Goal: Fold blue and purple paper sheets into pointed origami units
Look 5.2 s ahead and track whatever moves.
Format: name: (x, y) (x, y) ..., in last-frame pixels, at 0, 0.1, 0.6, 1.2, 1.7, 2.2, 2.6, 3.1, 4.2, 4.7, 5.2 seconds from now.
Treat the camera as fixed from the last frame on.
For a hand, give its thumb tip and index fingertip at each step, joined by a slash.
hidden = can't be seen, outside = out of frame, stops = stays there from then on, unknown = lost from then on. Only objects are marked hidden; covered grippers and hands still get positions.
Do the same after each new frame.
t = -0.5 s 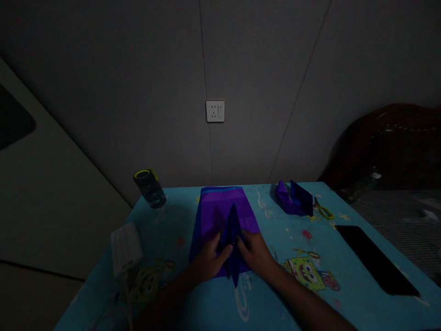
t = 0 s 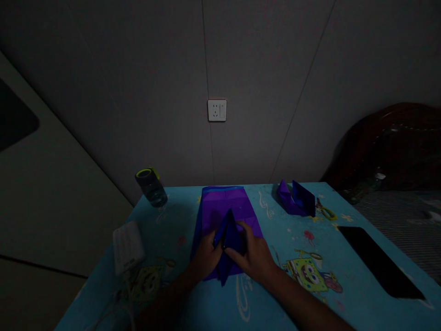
blue origami boat: (229, 242) (230, 244) (227, 240) (226, 239) (226, 233) (227, 225) (228, 219) (227, 223) (227, 219) hidden hidden
purple origami boat: (286, 199) (286, 199) (286, 199) (286, 199) (289, 198) (218, 223) (217, 227) (233, 250) (233, 246) (228, 240) (232, 245)
left hand: (226, 237)/(230, 227) (227, 240)/(232, 233) (225, 242)/(230, 234) (220, 232)/(221, 222) (220, 231)/(216, 215) (214, 235)/(215, 226) (208, 229)/(214, 225) (226, 243)/(231, 225) (227, 240)/(235, 227) (220, 235)/(223, 223) (228, 237)/(227, 222)
right hand: (228, 248)/(236, 221) (227, 248)/(237, 224) (226, 247)/(235, 233) (248, 226)/(247, 222) (297, 213)/(298, 213) (238, 246)/(233, 244) (232, 265)/(226, 244) (235, 241)/(228, 240) (237, 244)/(244, 213) (233, 238)/(229, 231) (232, 242)/(226, 239)

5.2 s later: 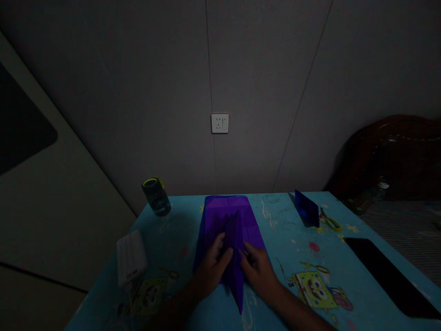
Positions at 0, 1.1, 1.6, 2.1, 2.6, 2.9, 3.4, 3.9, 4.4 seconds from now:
purple origami boat: (236, 256) (232, 255) (234, 240) (226, 233) (268, 201) (290, 203) (292, 204) (286, 204) (286, 204)
left hand: (231, 247)/(230, 232) (225, 248)/(223, 250) (217, 235)/(216, 224) (218, 237)/(208, 218) (213, 234)/(211, 224) (216, 237)/(218, 232) (218, 237)/(221, 236) stops
right hand: (236, 252)/(229, 250) (240, 250)/(237, 258) (240, 244)/(240, 227) (235, 283)/(232, 252) (273, 223)/(268, 219) (294, 219)/(293, 219) (294, 220)/(299, 215) (316, 227)/(317, 220) (323, 227)/(327, 226)

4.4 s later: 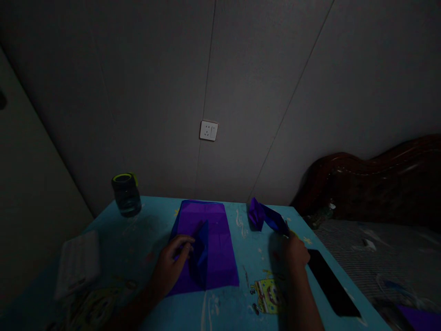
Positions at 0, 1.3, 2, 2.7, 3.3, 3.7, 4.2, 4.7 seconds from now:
blue origami boat: (201, 248) (201, 248) (201, 248) (201, 246) (201, 246) (201, 248) (209, 235) (256, 216)
purple origami boat: (256, 214) (256, 214) (268, 216) stops
left hand: (190, 244)/(194, 243) (190, 245)/(194, 245) (189, 243)/(191, 238) (196, 247)/(196, 236) (196, 251)/(195, 233) (196, 250)/(193, 233) (193, 244)/(189, 230) (195, 246)/(193, 235)
right hand: (285, 238)/(289, 237) (261, 229)/(262, 227) (277, 230)/(277, 235) (280, 231)/(280, 237) (258, 229)/(257, 225) (198, 293)/(200, 270) (223, 248)/(220, 251) (267, 228)/(265, 229)

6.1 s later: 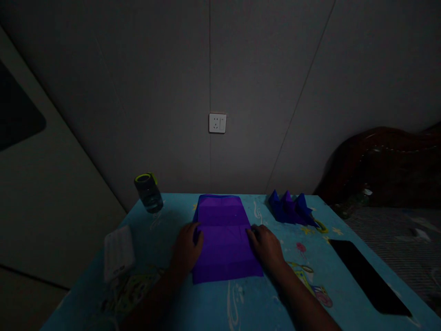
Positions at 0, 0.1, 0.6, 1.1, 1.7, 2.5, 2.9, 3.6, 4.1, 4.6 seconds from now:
purple paper sheet: (223, 233) (223, 233) (221, 234) (226, 234) (229, 251) (224, 239) (224, 237) (221, 242) (218, 243) (214, 246)
left hand: (201, 231)/(201, 224) (200, 230)/(200, 224) (200, 226)/(191, 213) (204, 229)/(204, 224) (201, 228)/(204, 224) (205, 229)/(200, 216) (209, 232)/(210, 224) (219, 248)/(222, 231) (214, 245)/(217, 236) (221, 261)/(225, 253)
right hand: (250, 231)/(250, 229) (251, 230)/(251, 228) (247, 231)/(248, 231) (249, 227)/(249, 226) (255, 229)/(256, 226) (260, 220)/(254, 212) (248, 230)/(250, 221) (247, 241)/(239, 235) (238, 269)/(228, 239) (235, 266)/(229, 248)

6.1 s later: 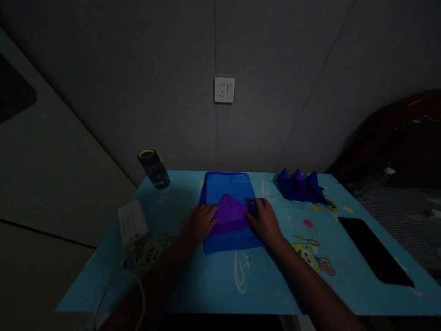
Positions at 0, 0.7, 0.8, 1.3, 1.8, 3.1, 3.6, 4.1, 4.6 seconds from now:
purple paper sheet: (229, 215) (232, 218) (232, 216) (232, 214) (235, 206) (242, 210) stops
left hand: (217, 219)/(221, 208) (220, 215)/(221, 208) (218, 212)/(218, 208) (213, 207)/(210, 199) (214, 206)/(211, 194) (210, 210)/(215, 199) (213, 213)/(217, 198) (209, 213)/(214, 201) (208, 212)/(214, 207)
right hand: (247, 213)/(249, 200) (249, 211)/(248, 206) (250, 210)/(248, 207) (252, 209)/(249, 216) (257, 205)/(255, 213) (261, 205)/(259, 204) (259, 208)/(258, 201) (263, 210)/(258, 205) (264, 211)/(258, 208)

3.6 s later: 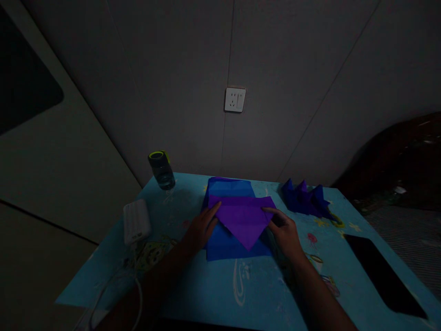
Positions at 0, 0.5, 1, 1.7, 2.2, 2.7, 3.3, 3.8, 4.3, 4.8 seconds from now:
purple paper sheet: (245, 218) (244, 218) (244, 217) (242, 207) (239, 203) (234, 207) (232, 206) (232, 214) (233, 224) (237, 227)
left hand: (216, 218)/(221, 204) (212, 218)/(218, 207) (211, 217)/(217, 213) (213, 211)/(207, 199) (216, 213)/(215, 204) (215, 214)/(217, 209) (237, 241)/(246, 227) (218, 215)/(222, 207) (221, 219)/(225, 213) (226, 227)/(233, 222)
right hand: (263, 218)/(261, 210) (266, 220)/(261, 214) (267, 221)/(261, 218) (266, 214)/(270, 201) (261, 213)/(260, 211) (254, 220)/(252, 211) (243, 223)/(237, 219) (243, 226)/(247, 206) (245, 245)/(238, 225) (249, 230)/(244, 229)

